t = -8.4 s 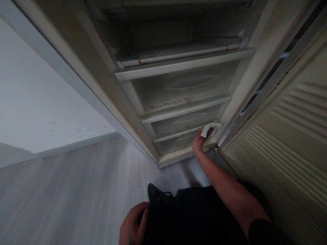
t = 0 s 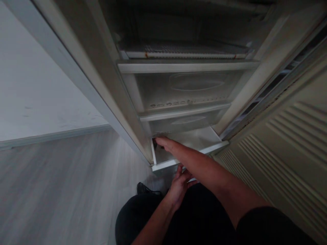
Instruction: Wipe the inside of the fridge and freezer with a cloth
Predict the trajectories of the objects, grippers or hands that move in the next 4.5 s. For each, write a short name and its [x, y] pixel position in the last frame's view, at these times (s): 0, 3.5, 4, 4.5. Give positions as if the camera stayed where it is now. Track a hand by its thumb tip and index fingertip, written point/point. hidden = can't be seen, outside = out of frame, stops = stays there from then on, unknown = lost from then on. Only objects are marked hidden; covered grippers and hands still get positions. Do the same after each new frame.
left hand: [190, 172]/[188, 165] [136, 222]/[140, 209] stops

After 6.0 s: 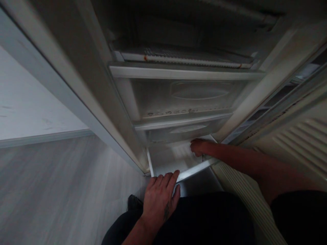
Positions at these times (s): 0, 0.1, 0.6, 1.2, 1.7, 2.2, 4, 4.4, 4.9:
white cloth: [200, 156] [201, 156] [206, 155] [203, 152] [225, 165] [206, 149] [175, 160] [162, 159] [158, 161]
translucent plastic freezer drawer: [184, 164] [183, 164] [183, 164] [185, 164] [189, 163] [186, 157] [180, 155] stops
left hand: [177, 185]/[179, 172] [177, 185]/[179, 172] [176, 186]/[179, 172] [178, 184]/[179, 172] [171, 170]/[171, 159] [170, 155]/[174, 147] outside/[136, 244] stops

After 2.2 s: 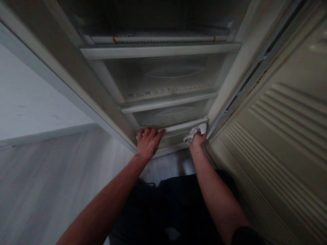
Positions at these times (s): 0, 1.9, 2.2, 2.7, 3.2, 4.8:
white cloth: [197, 132] [168, 143] [154, 142] [151, 144] [149, 146] hidden
translucent plastic freezer drawer: [173, 137] [162, 132] stops
left hand: [159, 137]/[164, 130] [130, 223]/[135, 207] stops
right hand: [198, 130]/[199, 127] [172, 137]/[173, 137] [151, 141]/[156, 139] unknown

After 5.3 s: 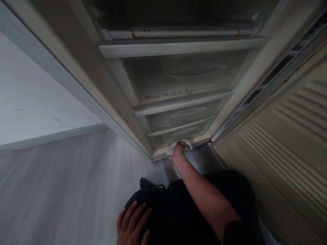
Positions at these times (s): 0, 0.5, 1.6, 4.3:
white cloth: hidden hidden [156, 160] [220, 106]

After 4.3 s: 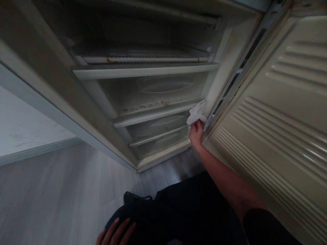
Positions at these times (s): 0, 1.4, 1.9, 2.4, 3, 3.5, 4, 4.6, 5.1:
white cloth: [197, 114] [180, 158] [174, 186] [174, 197] [179, 187] [179, 183] [179, 187] [177, 172] [182, 183]
right hand: [193, 124]/[194, 118] [184, 148]/[182, 149] [181, 177]/[177, 171] [181, 195]/[178, 176] [181, 185]/[176, 177] [182, 184]/[177, 175] [181, 183]/[177, 176] [182, 181]/[178, 176] [188, 178]/[183, 174]

